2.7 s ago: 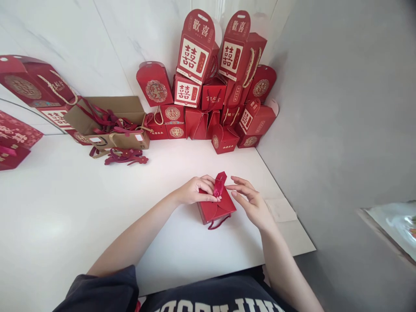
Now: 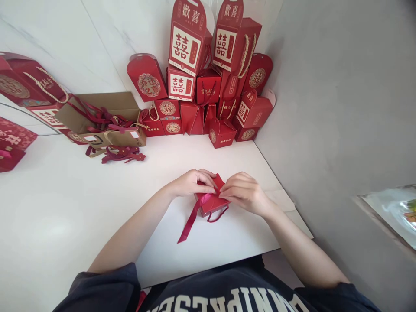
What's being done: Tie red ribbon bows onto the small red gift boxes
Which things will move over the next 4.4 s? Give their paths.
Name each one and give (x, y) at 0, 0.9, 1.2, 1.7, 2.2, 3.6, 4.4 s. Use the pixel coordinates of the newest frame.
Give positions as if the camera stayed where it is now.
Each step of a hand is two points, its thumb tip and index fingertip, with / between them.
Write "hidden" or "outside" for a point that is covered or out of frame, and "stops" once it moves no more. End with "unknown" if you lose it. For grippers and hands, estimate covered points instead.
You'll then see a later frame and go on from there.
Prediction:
small red gift box with cord handle: (213, 199) (215, 197) (210, 193) stops
red satin ribbon: (205, 198) (218, 188) stops
left hand: (215, 193)/(218, 193) (211, 183)/(213, 184) stops
right hand: (224, 198)/(219, 198) (218, 180)/(212, 181) (216, 180)/(210, 180) (217, 181)/(213, 181) (217, 181)/(212, 180) (221, 179)/(214, 176) (220, 179)/(214, 176)

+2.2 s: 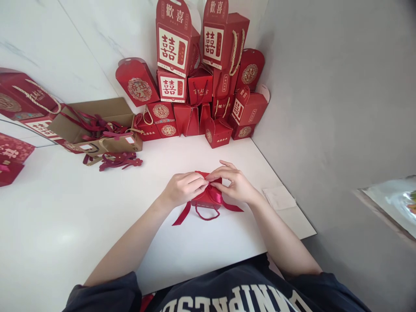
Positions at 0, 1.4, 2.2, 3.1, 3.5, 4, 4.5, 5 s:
red satin ribbon: (213, 189) (213, 189) (212, 188) (215, 189) (215, 189) (214, 188) (218, 178) (219, 180)
right hand: (214, 183)/(208, 182) (217, 180)/(210, 179) (216, 180)/(210, 178) (217, 181)/(213, 172) (219, 183)/(214, 172) (217, 183)/(209, 176) (244, 167)/(233, 160) (230, 169)/(225, 172)

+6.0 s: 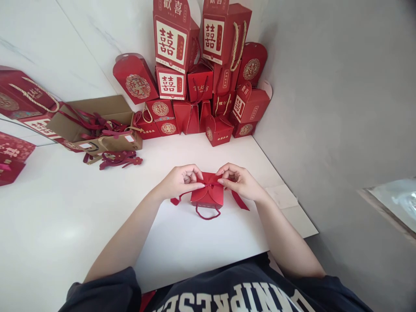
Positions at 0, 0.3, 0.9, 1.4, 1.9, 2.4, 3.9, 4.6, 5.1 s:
small red gift box with cord handle: (207, 192) (207, 191) (208, 192) (205, 197) (205, 198) (205, 201) (206, 201) (204, 197) (204, 197)
red satin ribbon: (209, 185) (208, 186) (207, 189) (205, 192) (209, 191) (204, 191) stops
left hand: (203, 186)/(200, 182) (200, 187)/(192, 184) (196, 195)/(188, 199) (184, 203)/(183, 204) (202, 193)/(204, 195) (206, 197)/(210, 192) (206, 186)/(198, 189) (193, 195)/(191, 187) (195, 197)/(183, 202)
right hand: (220, 181)/(219, 176) (222, 182)/(224, 180) (220, 184)/(231, 193) (221, 190)/(229, 195) (223, 190)/(225, 195) (211, 190)/(204, 192) (210, 185)/(210, 187) (220, 185)/(222, 190) (215, 192)/(217, 189)

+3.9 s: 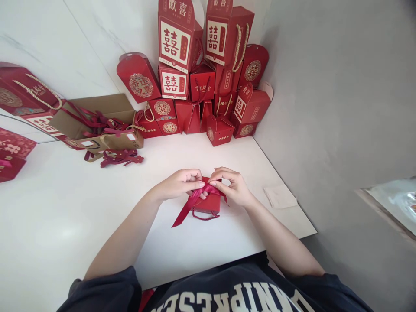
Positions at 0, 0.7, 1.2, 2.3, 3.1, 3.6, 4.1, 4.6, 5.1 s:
left hand: (207, 184)/(199, 187) (194, 192)/(193, 185) (196, 195)/(184, 200) (189, 198)/(186, 200) (208, 193)/(211, 190) (208, 194)/(209, 194) (209, 188)/(202, 185) (206, 188)/(200, 187) (206, 184)/(198, 186)
right hand: (211, 183)/(211, 185) (221, 183)/(223, 188) (216, 190)/(218, 188) (226, 189)/(230, 198) (228, 195)/(226, 196) (210, 191)/(201, 188) (208, 183)/(208, 185) (206, 185)/(207, 185) (209, 187)/(208, 189)

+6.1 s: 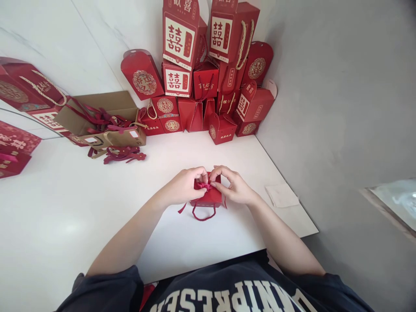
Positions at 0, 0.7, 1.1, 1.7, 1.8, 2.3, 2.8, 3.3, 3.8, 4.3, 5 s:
left hand: (204, 190)/(207, 186) (204, 185)/(208, 183) (203, 184)/(206, 186) (203, 183)/(194, 186) (203, 185)/(197, 186) (203, 182)/(202, 185) (192, 187)/(192, 191) (188, 194)/(199, 207) (194, 187)/(199, 183) (191, 188)/(201, 190) (200, 182)/(198, 188)
right hand: (214, 184)/(212, 182) (210, 185)/(210, 184) (212, 181)/(209, 181) (210, 185)/(208, 184) (210, 185)/(208, 185) (213, 185)/(209, 186) (222, 183)/(221, 184) (217, 180)/(209, 177) (213, 184)/(215, 186) stops

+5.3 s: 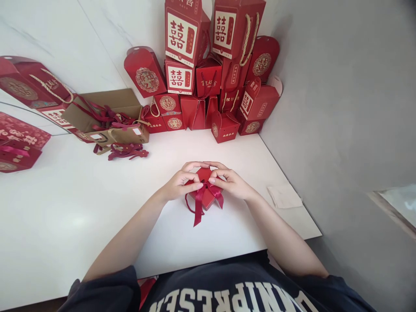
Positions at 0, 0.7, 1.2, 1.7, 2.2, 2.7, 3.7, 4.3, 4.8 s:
red satin ribbon: (205, 186) (203, 185) (202, 183) (203, 183) (204, 183) (204, 178) (204, 180) stops
left hand: (202, 185)/(198, 192) (197, 175)/(196, 186) (195, 175)/(189, 187) (190, 174)/(187, 187) (197, 175)/(191, 184) (196, 171)/(189, 182) (201, 174)/(191, 181) (205, 179)/(192, 181) (207, 185)/(198, 182)
right hand: (210, 179)/(212, 186) (210, 175)/(214, 186) (212, 174)/(217, 185) (214, 172)/(219, 184) (221, 174)/(225, 194) (218, 185)/(217, 194) (212, 199)/(214, 194) (207, 209)/(204, 210) (210, 171)/(211, 172)

